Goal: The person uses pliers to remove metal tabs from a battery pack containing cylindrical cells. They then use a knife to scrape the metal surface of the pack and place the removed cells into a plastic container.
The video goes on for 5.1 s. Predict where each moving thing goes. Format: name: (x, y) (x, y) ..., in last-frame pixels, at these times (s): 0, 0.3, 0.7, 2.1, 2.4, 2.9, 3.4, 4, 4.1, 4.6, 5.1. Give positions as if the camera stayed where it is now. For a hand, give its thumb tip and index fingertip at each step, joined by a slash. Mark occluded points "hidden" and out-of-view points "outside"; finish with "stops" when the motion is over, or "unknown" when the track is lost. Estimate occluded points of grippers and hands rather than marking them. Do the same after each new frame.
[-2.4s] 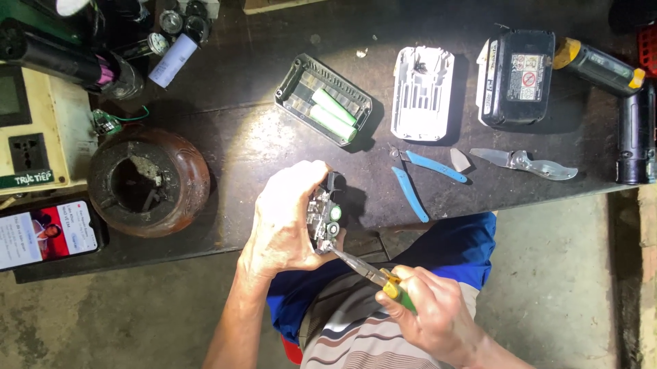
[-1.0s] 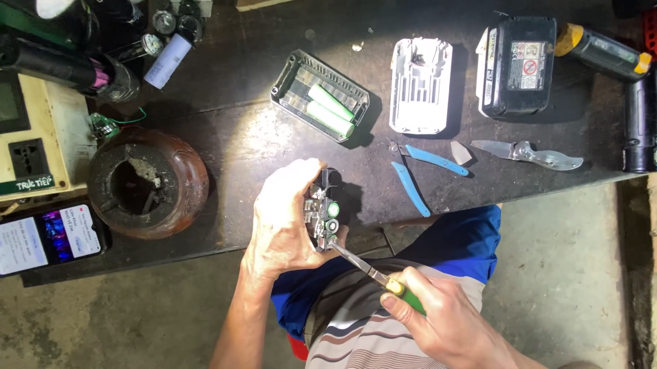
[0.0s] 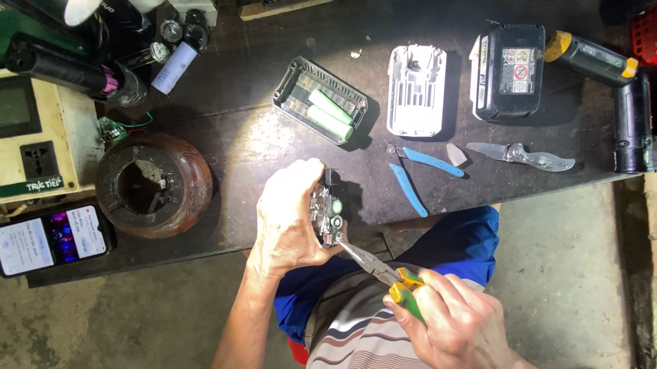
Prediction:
green and yellow long-nose pliers: (391, 278) (397, 274) (399, 258) (396, 251) (400, 255) (405, 246) (398, 253) (390, 249) (391, 248) (390, 249) (388, 258)
green cylindrical cell: (336, 237) (324, 241) (325, 241) (332, 242) (333, 244) (336, 236) (341, 222) (343, 218) (343, 217) (346, 219) (351, 216)
green cylindrical cell: (337, 221) (326, 226) (327, 226) (335, 227) (336, 228) (337, 221) (333, 208) (336, 205) (336, 204) (338, 206) (340, 211)
green cylindrical cell: (337, 206) (328, 209) (331, 211) (338, 212) (339, 213) (339, 206) (327, 194) (327, 191) (327, 190) (330, 193) (330, 203)
left hand: (340, 221)/(319, 166) (337, 231)/(318, 168) (337, 233)/(324, 167) (341, 230)/(328, 171) (343, 225)/(329, 175) (347, 236)/(321, 169) (361, 225)/(299, 159) (351, 229)/(297, 159) (350, 225)/(296, 160) (351, 229)/(293, 158) (368, 235)/(293, 191)
right hand: (389, 304)/(422, 302) (401, 298)/(415, 280) (402, 279)/(407, 265) (397, 271)/(430, 261) (404, 278)/(437, 269) (411, 268)/(447, 261) (399, 271)/(398, 268) (389, 268)/(386, 245) (391, 268)/(390, 246) (391, 272)/(387, 246) (387, 280)/(389, 259)

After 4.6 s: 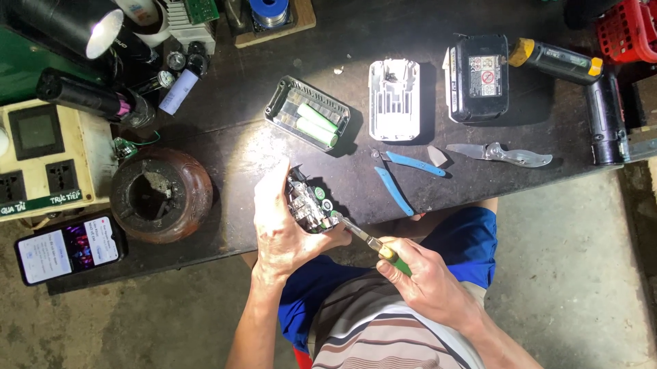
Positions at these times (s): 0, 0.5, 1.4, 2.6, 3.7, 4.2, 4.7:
black battery cell holder with circuit board: (310, 203) (314, 213) (313, 239) (324, 244) (320, 197) stops
green and yellow long-nose pliers: (380, 246) (379, 254) (384, 267) (391, 278) (388, 225) (386, 230) (428, 208)
green cylindrical cell: (335, 216) (339, 213) (341, 243) (350, 250) hidden hidden hidden
green cylindrical cell: (327, 205) (329, 209) (333, 235) (341, 241) hidden hidden hidden
green cylindrical cell: (319, 193) (319, 202) (324, 227) (331, 233) hidden hidden hidden
left hand: (341, 227)/(283, 162) (357, 231)/(284, 192) (341, 232)/(290, 215) (353, 247)/(297, 222) (363, 237)/(286, 156) (353, 224)/(294, 170) (350, 229)/(285, 169)
right hand: (380, 267)/(378, 244) (378, 275)/(380, 256) (379, 288)/(391, 278) (388, 296)/(379, 273) (384, 241)/(401, 247) (380, 245)/(408, 254) (418, 220)/(439, 209)

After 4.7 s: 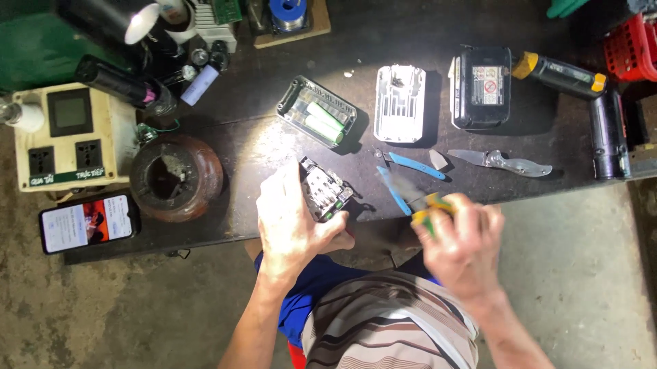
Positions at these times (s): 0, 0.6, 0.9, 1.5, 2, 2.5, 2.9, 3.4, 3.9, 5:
black battery cell holder with circuit board: (323, 191) (307, 222) (307, 219) (314, 228) (319, 252) (326, 274) (323, 278) (299, 283) (295, 242) (286, 245)
green and yellow long-nose pliers: (423, 208) (447, 169) (439, 170) stops
green cylindrical cell: hidden (300, 222) (289, 214) (300, 226) (317, 237) (333, 260) (309, 263) (351, 127) (329, 115) (335, 115)
green cylindrical cell: hidden (310, 220) (303, 214) (314, 226) (324, 251) (338, 283) (320, 282) (293, 286) (287, 240) (293, 260)
green cylindrical cell: hidden (317, 219) (314, 215) (324, 224) (326, 245) (329, 266) (330, 284) (305, 285) (298, 238) (310, 244)
left hand: (347, 224)/(290, 162) (285, 222)/(318, 208) (271, 211)/(334, 206) (289, 226)/(334, 208) (329, 264)/(348, 224) (326, 278)/(360, 268) (298, 277)/(351, 273) (260, 289)/(324, 266) (257, 243)/(329, 228) (266, 241)/(301, 216)
right hand: (414, 220)/(435, 211) (436, 184)/(463, 172) (419, 201)/(435, 191) (325, 259)/(331, 216) (331, 277)/(327, 236) (339, 260)/(321, 244) (316, 249)/(312, 248) (363, 133)/(362, 120) (347, 137)/(344, 134) (303, 259)/(286, 239)

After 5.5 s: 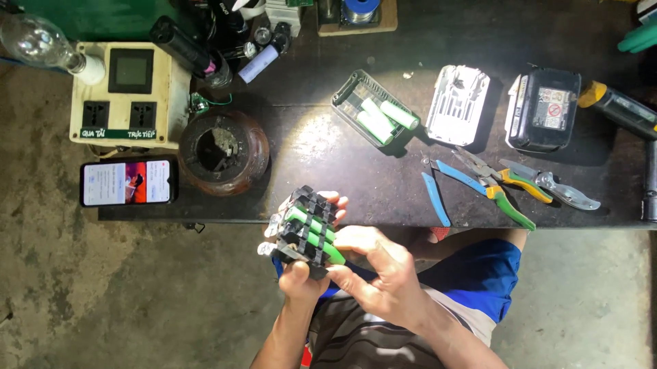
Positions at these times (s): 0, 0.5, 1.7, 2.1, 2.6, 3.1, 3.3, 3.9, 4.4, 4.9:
black battery cell holder with circuit board: (305, 231) (225, 230) (321, 237) (331, 242) (343, 263) (330, 279) (328, 286) (341, 183) stops
green cylindrical cell: (324, 247) (348, 241) (387, 110) stops
green cylindrical cell: (313, 223) (230, 220) (333, 230) (337, 224) (359, 234) (351, 228) (409, 152) (371, 105) stops
left hand: (303, 263)/(323, 200) (194, 280)/(236, 191) (291, 238)/(334, 217) (325, 253)/(349, 240) (343, 281)/(363, 234) (332, 318)/(354, 258) (342, 314)/(346, 236) (362, 231)/(304, 155) (354, 219)/(319, 175) (353, 220)/(321, 180)
right hand: (333, 272)/(336, 246) (358, 259)/(365, 262) (343, 248)/(349, 232) (350, 254)/(357, 239) (357, 239)/(346, 227) (363, 203)/(357, 206) (437, 136)/(426, 131) (431, 124)/(436, 125) (389, 186)/(389, 182) (374, 175)/(370, 187)

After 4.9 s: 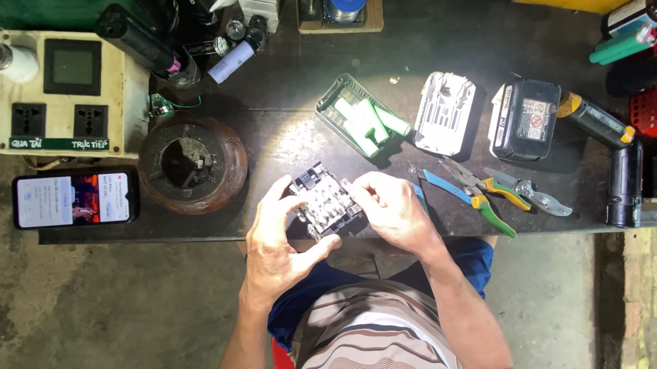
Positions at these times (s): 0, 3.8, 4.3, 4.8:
black battery cell holder with circuit board: (324, 202) hidden (343, 189) (331, 188)
right hand: (358, 189)/(354, 202) outside (653, 8)/(644, 6) unknown

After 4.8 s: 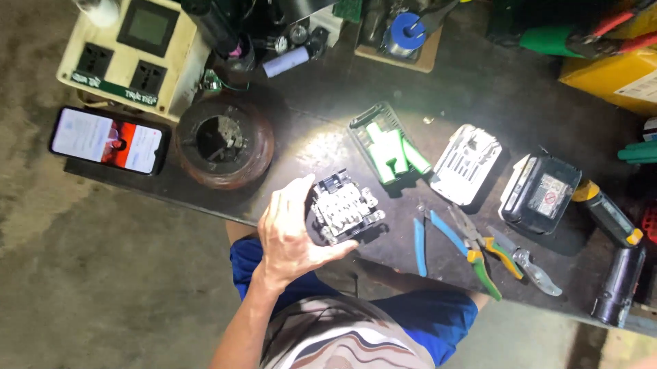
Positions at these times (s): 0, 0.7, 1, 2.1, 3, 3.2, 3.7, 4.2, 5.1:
black battery cell holder with circuit board: (344, 207) (329, 208) (330, 208) (327, 204) (332, 210) (333, 212) (329, 208) (325, 205) (333, 213)
slim pale-handled scraping tool: hidden (367, 282) (389, 277) (367, 268) (431, 286) (423, 268) (386, 251) (387, 243) (396, 241)
left hand: (358, 242)/(311, 180) (335, 250)/(305, 185) (341, 243)/(302, 187) (308, 220)/(303, 184) (342, 233)/(304, 188) (346, 234)/(307, 190) (343, 225)/(306, 185) (339, 222)/(306, 183) (344, 230)/(313, 185)

